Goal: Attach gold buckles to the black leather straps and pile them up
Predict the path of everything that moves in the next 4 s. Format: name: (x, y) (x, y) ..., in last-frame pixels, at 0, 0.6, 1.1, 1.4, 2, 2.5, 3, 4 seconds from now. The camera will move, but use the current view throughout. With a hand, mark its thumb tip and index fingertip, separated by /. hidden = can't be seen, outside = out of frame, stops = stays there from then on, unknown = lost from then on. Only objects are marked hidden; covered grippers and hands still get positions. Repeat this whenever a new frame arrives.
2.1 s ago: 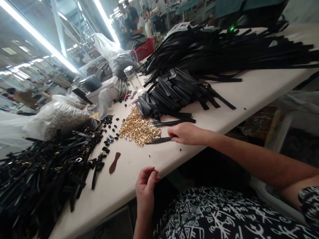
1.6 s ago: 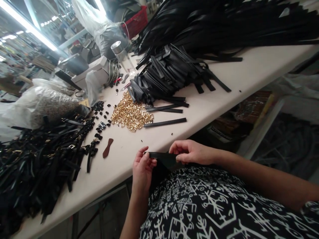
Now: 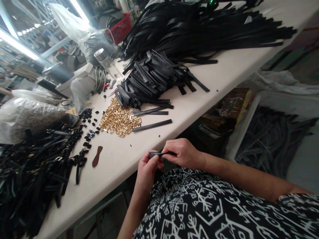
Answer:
black leather strap: (162, 154) (160, 148) (152, 155) (148, 157) (159, 132) (159, 133) (146, 143) (150, 161)
small black keeper loop: hidden hidden hidden hidden (85, 144) (96, 129) (129, 147) (145, 161)
left hand: (158, 156)/(158, 155) (150, 158)/(152, 159) (145, 156)/(150, 158) (144, 158)/(147, 161) (87, 147)/(88, 148) (97, 132)/(98, 131) (123, 146)/(128, 147) (150, 163)/(150, 162)
right hand: (163, 155)/(165, 158) (162, 149)/(163, 151) (153, 156)/(149, 154) (152, 157)/(150, 158) (156, 134)/(157, 134) (157, 133)/(157, 134) (144, 143)/(148, 145) (149, 164)/(144, 159)

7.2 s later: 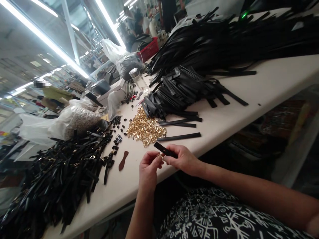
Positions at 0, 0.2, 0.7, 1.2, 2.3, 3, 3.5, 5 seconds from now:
black leather strap: (165, 151) (168, 148) (170, 152) (170, 151) (176, 158) (172, 156) (166, 155) (178, 171)
gold buckle: (162, 156) (164, 155) (169, 157) (173, 158) (171, 157) (175, 155) (168, 156) (176, 169)
left hand: (161, 156)/(158, 155) (163, 157)/(162, 156) (171, 158)/(165, 151) (172, 155)/(163, 146) (172, 154)/(168, 151) (173, 156)/(172, 156) (167, 155)/(165, 154) (176, 171)/(174, 164)
right hand: (163, 158)/(164, 158) (164, 156)/(165, 157) (168, 156)/(166, 157) (173, 156)/(169, 155) (177, 162)/(180, 166) (176, 159)/(183, 166) (176, 160)/(181, 166) (178, 169)/(183, 171)

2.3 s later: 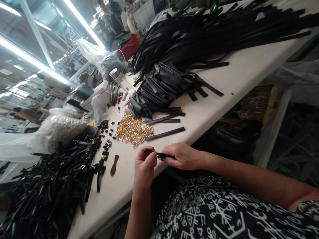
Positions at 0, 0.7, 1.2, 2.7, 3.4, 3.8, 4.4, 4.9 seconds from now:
black leather strap: (160, 155) (158, 154) (153, 154) (164, 167) (149, 144) (149, 141) (150, 124) (152, 130)
gold buckle: (157, 155) (160, 152) (155, 154) (162, 165) (150, 153) (152, 151) (157, 136) (158, 137)
small black keeper loop: hidden hidden hidden hidden (149, 139) (148, 137) (153, 128) (154, 132)
left hand: (156, 152)/(153, 149) (157, 154)/(158, 153) (152, 153)/(152, 153) (162, 168)/(161, 161) (148, 154)/(147, 154) (151, 152)/(153, 152) (125, 149)/(127, 147) (114, 138)/(115, 135)
right hand: (163, 159)/(166, 162) (160, 156)/(168, 162) (162, 157)/(168, 162) (164, 166)/(168, 166) (149, 155)/(151, 150) (150, 154)/(148, 150) (155, 140)/(156, 141) (158, 140)/(161, 144)

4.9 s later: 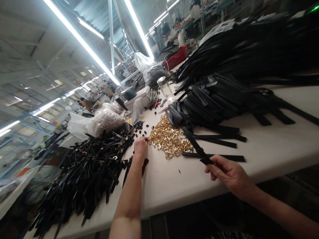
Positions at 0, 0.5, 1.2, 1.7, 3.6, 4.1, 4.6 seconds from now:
black leather strap: (197, 147) (195, 150) (191, 159) (189, 158) (184, 175) (124, 172) hidden
gold buckle: (205, 159) (203, 163) (200, 174) (202, 174) (199, 182) (132, 169) hidden
small black keeper loop: (200, 151) (197, 153) (191, 159) (190, 159) hidden hidden hidden
small black keeper loop: (147, 140) (155, 147) (188, 172) (194, 172) hidden hidden hidden
left hand: (147, 142)/(148, 139) (156, 148)/(154, 148) (192, 176)/(188, 176) (193, 174)/(187, 169) (197, 181)/(198, 175) (120, 170)/(126, 171) (71, 170)/(71, 167)
right hand: (207, 164)/(207, 170) (206, 167)/(207, 171) (201, 177)/(204, 182) (201, 177)/(204, 182) unknown

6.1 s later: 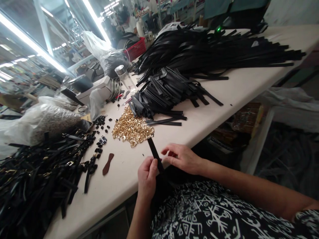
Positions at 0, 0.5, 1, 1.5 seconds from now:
black leather strap: (156, 154) (176, 147) (172, 165) (168, 168)
left hand: (159, 160)/(162, 164) (166, 167)/(167, 168) (167, 168)/(168, 169) (167, 169)/(167, 165)
right hand: (164, 160)/(162, 157) (178, 134)/(177, 135) (171, 167)/(167, 163) (173, 167)/(172, 169)

